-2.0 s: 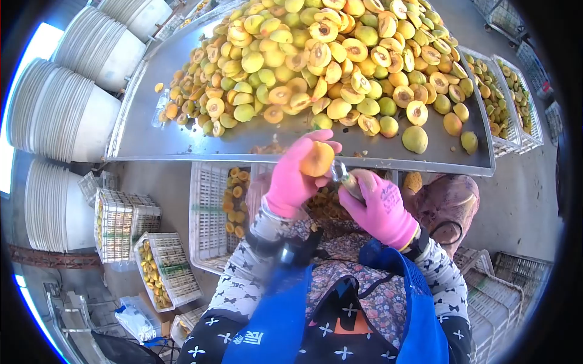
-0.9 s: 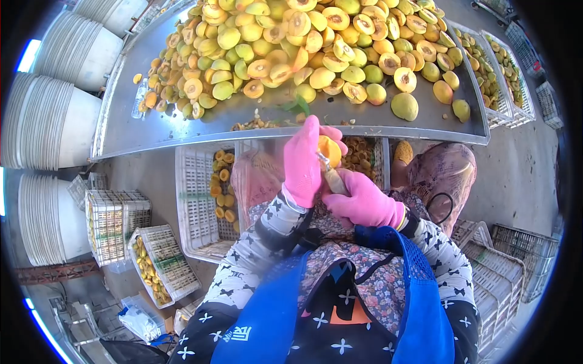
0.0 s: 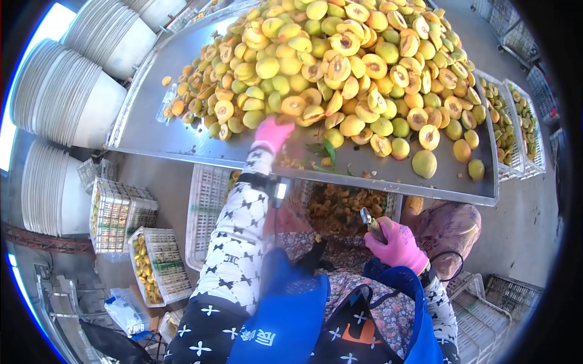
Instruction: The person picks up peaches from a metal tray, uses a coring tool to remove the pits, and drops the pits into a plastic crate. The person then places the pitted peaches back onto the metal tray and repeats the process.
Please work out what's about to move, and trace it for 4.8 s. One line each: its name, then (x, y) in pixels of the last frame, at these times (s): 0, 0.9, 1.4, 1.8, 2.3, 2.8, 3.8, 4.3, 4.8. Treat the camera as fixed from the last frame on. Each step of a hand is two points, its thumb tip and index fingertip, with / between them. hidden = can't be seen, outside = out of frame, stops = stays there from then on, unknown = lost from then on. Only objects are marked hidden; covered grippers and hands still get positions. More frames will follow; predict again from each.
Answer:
metal coring tool: (373, 225) (369, 206) (353, 214) (355, 221) (348, 224) (355, 231) (358, 236) (358, 242) (364, 235)
yellow peach half: (283, 120) (354, 197) (357, 196) (353, 203) (347, 208) (356, 215) (359, 217) (357, 225) (244, 203)
left hand: (289, 124)/(280, 120) (344, 180)/(359, 167) (352, 181)/(357, 172) (339, 177)/(360, 182) (349, 199)/(353, 188) (350, 185)/(363, 196) (351, 183)/(368, 198) (367, 199)/(370, 220) (254, 183)/(255, 170)
right hand: (368, 237)/(376, 227) (365, 220)/(377, 204) (346, 229)/(357, 220) (347, 237)/(355, 229) (341, 242)/(351, 224) (347, 252)/(348, 246) (350, 258)/(347, 257) (353, 265)/(351, 266) (357, 255)/(356, 248)

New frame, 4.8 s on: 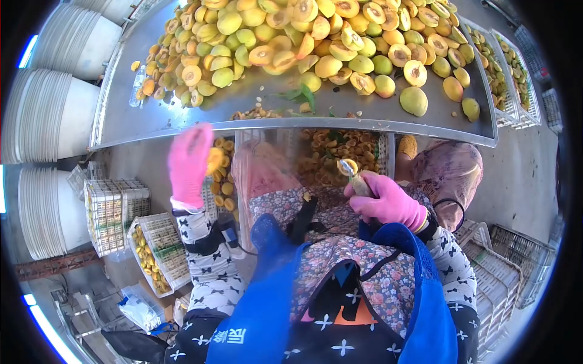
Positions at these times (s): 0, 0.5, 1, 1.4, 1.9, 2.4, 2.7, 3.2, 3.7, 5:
metal coring tool: (356, 180) (355, 181) (361, 171) (360, 171) (359, 173) (357, 160) (372, 159) (395, 116) (363, 135) (334, 168)
yellow peach half: hidden hidden hidden hidden hidden outside (267, 7) (351, 121) (348, 154) (325, 150)
left hand: (225, 139)/(224, 124) (344, 172)/(347, 169) (327, 151)/(329, 138) (192, 66)/(181, 64) (208, 7)/(190, 10) (269, 2)/outside (273, 8)/outside (356, 117)/(357, 87) (356, 150)/(360, 119) (316, 128)/(327, 121)
right hand: (352, 204)/(350, 197) (363, 193)/(364, 183) (359, 183)/(365, 165) (361, 184)/(367, 169) (354, 185)/(360, 168) (357, 179)/(363, 162) (370, 173)/(378, 156) (379, 132)/(391, 96) (361, 149)/(366, 126) (330, 187)/(342, 181)

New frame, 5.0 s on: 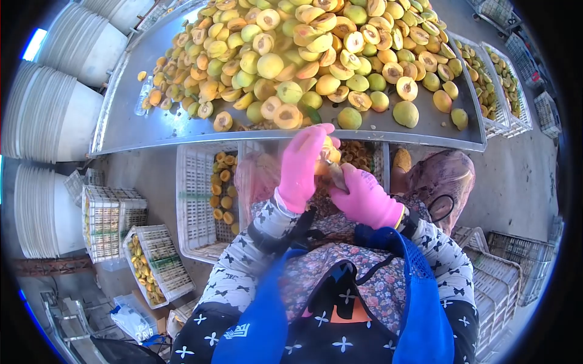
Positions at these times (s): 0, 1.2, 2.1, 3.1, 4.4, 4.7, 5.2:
metal coring tool: (334, 172) (354, 167) (360, 132) (340, 171) (355, 178) (347, 172) (332, 173)
yellow peach half with dark center: (288, 116) (288, 116) (335, 138) (333, 150) (320, 150) (318, 154) (315, 158)
left hand: (319, 134)/(328, 129) (230, 134)/(221, 131) (331, 127)/(340, 113) (320, 117)/(337, 130) (311, 122)/(331, 135) (299, 140)/(302, 131) (315, 152)/(313, 137)
right hand: (331, 190)/(342, 184) (349, 186)/(352, 187) (350, 152)/(356, 144) (339, 188)/(344, 175) (354, 200)/(354, 200) (345, 191)/(350, 189) (338, 185)/(342, 175)

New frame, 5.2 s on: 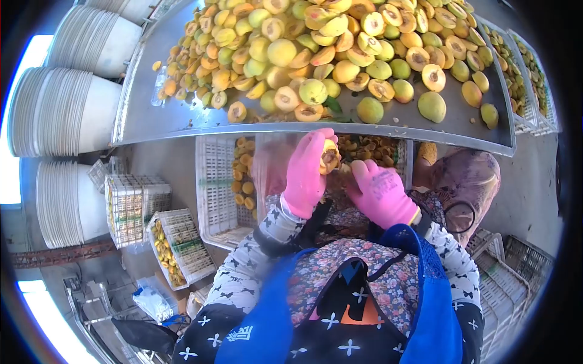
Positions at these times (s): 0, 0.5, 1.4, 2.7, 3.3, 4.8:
metal coring tool: (347, 173) (350, 164) (369, 167) (378, 143) (380, 140) (370, 180)
orange-yellow peach half: (309, 112) (309, 112) (280, 104) (348, 143) (341, 143) (366, 155)
left hand: (328, 151)/(327, 134) (327, 160)/(330, 141) (290, 114)/(280, 95) (332, 121)/(354, 108) (322, 119)/(350, 107) (356, 114)/(376, 139)
right hand: (353, 185)/(358, 175) (365, 175)/(365, 166) (365, 182)/(372, 164) (363, 165)/(369, 154) (379, 154)/(390, 137) (365, 211)/(367, 210)

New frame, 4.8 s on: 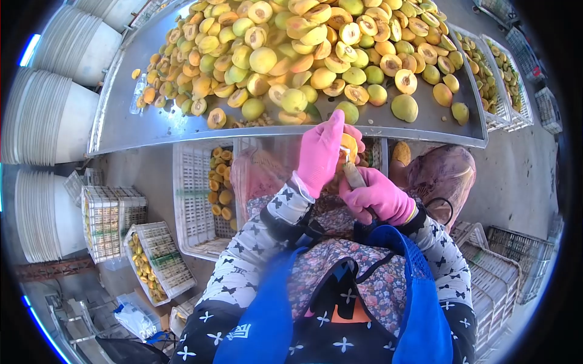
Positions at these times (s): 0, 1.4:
metal coring tool: (352, 173) (370, 161)
left hand: (336, 112)/(355, 136) (228, 113)/(219, 103)
right hand: (349, 202)/(350, 202) (369, 172)/(374, 162)

